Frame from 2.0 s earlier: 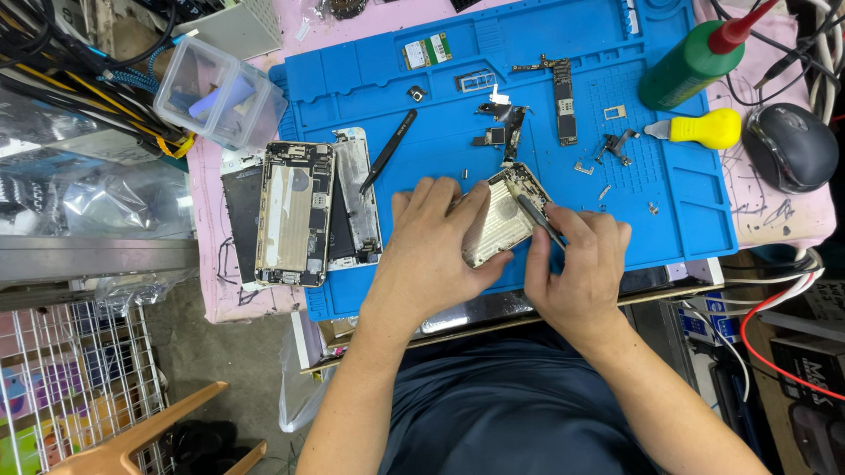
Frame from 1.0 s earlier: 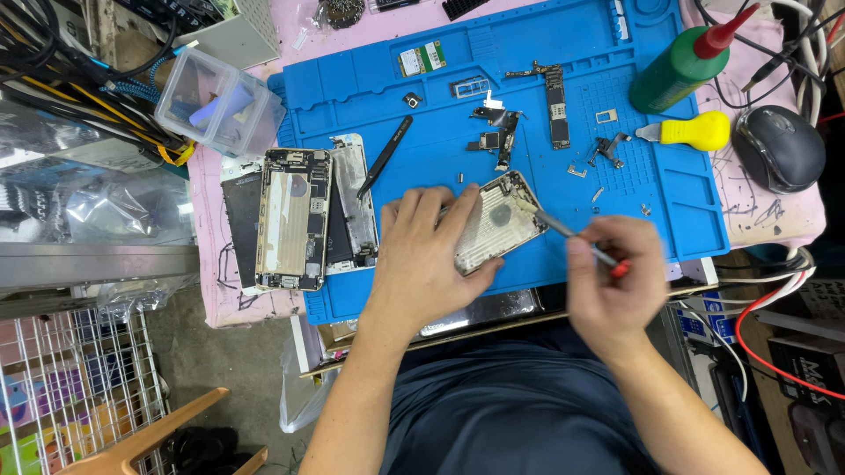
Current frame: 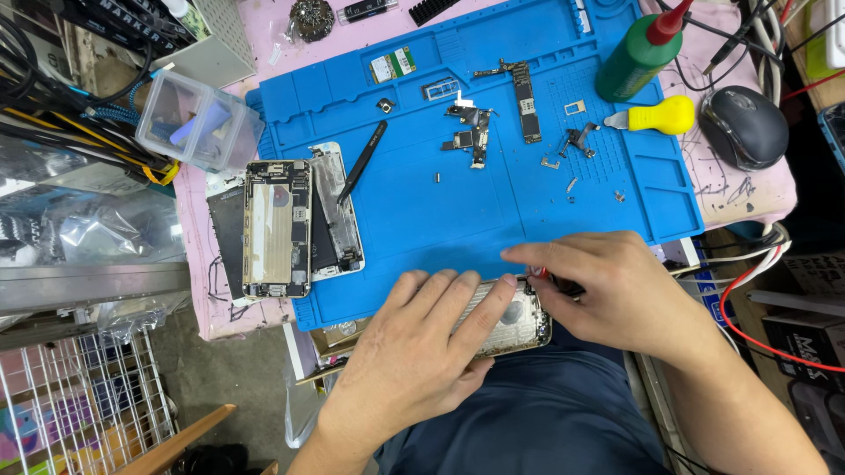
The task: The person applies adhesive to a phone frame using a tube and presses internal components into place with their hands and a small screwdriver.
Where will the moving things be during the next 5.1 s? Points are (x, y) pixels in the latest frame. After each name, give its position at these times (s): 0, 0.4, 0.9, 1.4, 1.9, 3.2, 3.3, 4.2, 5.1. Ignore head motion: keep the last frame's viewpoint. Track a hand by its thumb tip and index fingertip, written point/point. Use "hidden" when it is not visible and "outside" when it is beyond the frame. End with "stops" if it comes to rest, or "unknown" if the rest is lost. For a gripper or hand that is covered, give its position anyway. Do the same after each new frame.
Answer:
empty metal phone back housing: (491, 322) (490, 331) (502, 339) (499, 342) (500, 335) (490, 246) stops
small screwdriver with red cap: (557, 281) (596, 265) (600, 274) (577, 302) (576, 298) (541, 252) stops
left hand: (483, 363)/(505, 281) (485, 381)/(487, 280) (496, 392)/(494, 289) (498, 398)/(496, 292) (496, 388)/(490, 285) (501, 290)/(478, 206) stops
right hand: (535, 284)/(511, 254) (568, 274)/(550, 242) (575, 299)/(559, 259) (555, 301)/(545, 267) (553, 296)/(545, 265) (539, 256)/(549, 250) stops

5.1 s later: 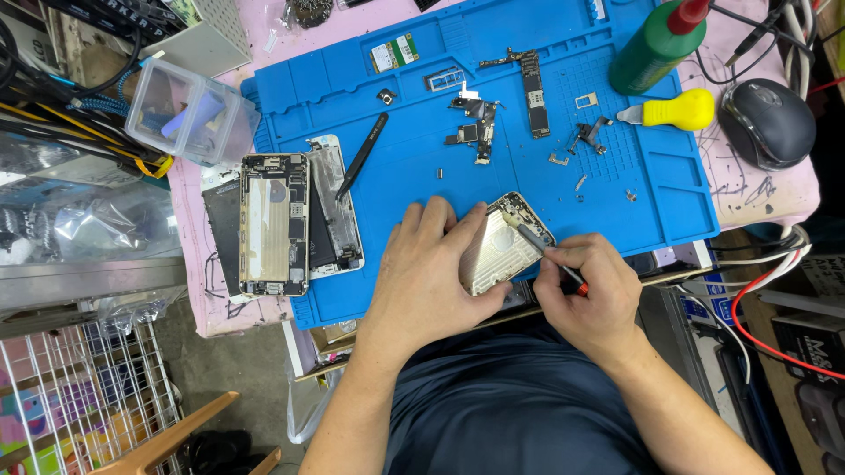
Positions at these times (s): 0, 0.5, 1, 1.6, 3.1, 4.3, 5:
small screwdriver with red cap: (547, 252) (542, 252) (540, 251) (562, 256) (580, 252) (584, 234) (555, 256)
left hand: (502, 294)/(481, 208) (505, 296)/(481, 207) (504, 296)/(480, 207) (503, 296)/(480, 206) (464, 211)/(452, 207) (475, 229)/(500, 199) (511, 310)/(467, 206)
right hand: (546, 254)/(555, 251) (538, 255)/(546, 234) (534, 260)/(550, 225) (557, 250)/(569, 228) (578, 255)/(595, 236) (584, 241)/(595, 230) (555, 254)/(565, 244)

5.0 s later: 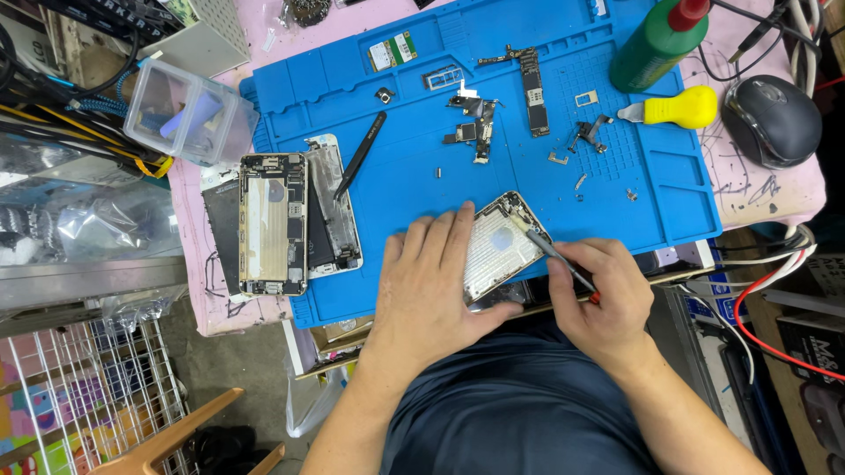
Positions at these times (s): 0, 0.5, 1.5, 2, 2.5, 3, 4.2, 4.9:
small screwdriver with red cap: (556, 257) (550, 252) (540, 250) (548, 252) stops
left hand: (511, 311)/(467, 207) (501, 300)/(464, 211) (497, 302)/(469, 216) (497, 303)/(467, 216) (500, 303)/(469, 216) (499, 302)/(484, 209) stops
right hand: (556, 255)/(566, 245) (546, 251)/(558, 241) (539, 250)/(552, 237) (547, 250)/(559, 234) (547, 250)/(559, 234) (545, 249)/(557, 233) (544, 248)/(558, 232) (551, 252)/(566, 236)

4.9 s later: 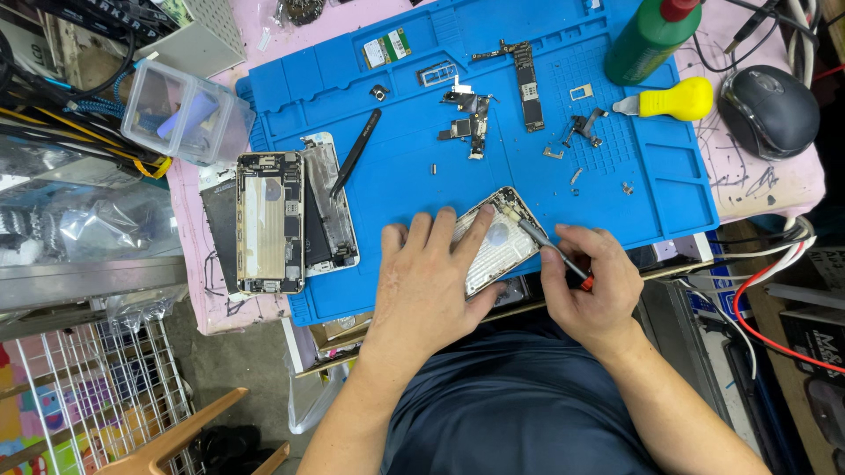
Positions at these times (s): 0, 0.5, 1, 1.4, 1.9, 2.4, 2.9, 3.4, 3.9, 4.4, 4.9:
small screwdriver with red cap: (548, 245) (559, 255) (560, 257) (560, 264) (560, 249) (552, 245) (551, 243) (548, 243) (536, 247) stops
left hand: (498, 292)/(486, 206) (480, 236)/(486, 210) (487, 233)/(489, 223) (492, 241)/(494, 232) (495, 283)/(459, 208) (498, 293)/(466, 210) stops
right hand: (550, 246)/(564, 229) (563, 257)/(586, 230) (566, 258)/(588, 231) (565, 269)/(589, 245) (560, 250)/(579, 230) (551, 243)/(566, 224) (548, 242)/(562, 223) (545, 242)/(558, 225) (533, 248)/(540, 228) stops

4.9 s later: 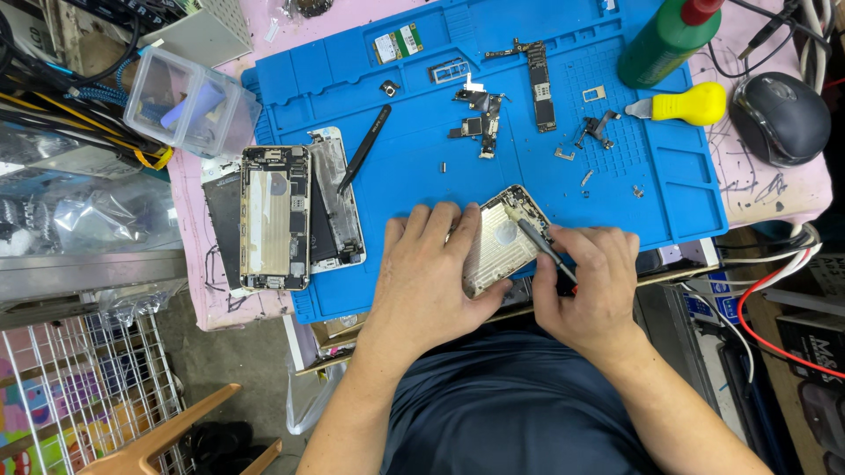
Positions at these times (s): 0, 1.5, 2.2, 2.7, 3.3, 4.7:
empty metal phone back housing: (492, 243) (459, 225) (495, 290) (510, 292) stops
small screwdriver with red cap: (544, 245) (572, 211) (655, 214) (662, 241) (656, 266) (639, 213)
left hand: (504, 292)/(473, 211) (467, 281)/(423, 186) (464, 346)/(473, 246) (470, 363)/(492, 265) (470, 358)/(492, 265) (486, 364)/(491, 277)
right hand: (545, 249)/(558, 230) (580, 230)/(599, 196) (596, 216)/(578, 178) (582, 238)/(570, 225) (584, 246)/(575, 229) (571, 235)/(543, 199)

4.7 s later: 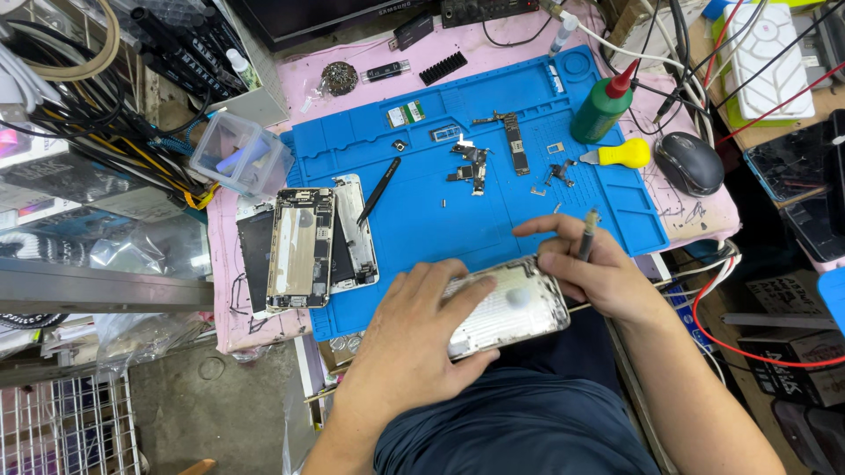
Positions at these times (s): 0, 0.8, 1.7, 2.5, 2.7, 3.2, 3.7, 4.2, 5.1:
empty metal phone back housing: (504, 309) (483, 268) (480, 256) (480, 256) (480, 256) (480, 256) (500, 260) (516, 296) (495, 255)
small screwdriver with red cap: (586, 241) (491, 221) (520, 230) (518, 234) (518, 235) (518, 236) (578, 209) (585, 202) (546, 251)
left hand: (490, 357)/(489, 284) (481, 311)/(455, 266) (473, 237)/(468, 228) (468, 233)/(466, 229) (469, 233)/(464, 229) (473, 240)/(464, 225) (478, 300)/(470, 236) (478, 298)/(496, 289) (505, 295)/(458, 243)
right hand: (542, 261)/(519, 237) (496, 231)/(490, 217) (533, 239)/(529, 222) (530, 245)/(533, 228) (527, 246)/(532, 229) (531, 247)/(534, 231) (576, 221)/(587, 204) (584, 216)/(596, 197) (540, 252)/(552, 244)

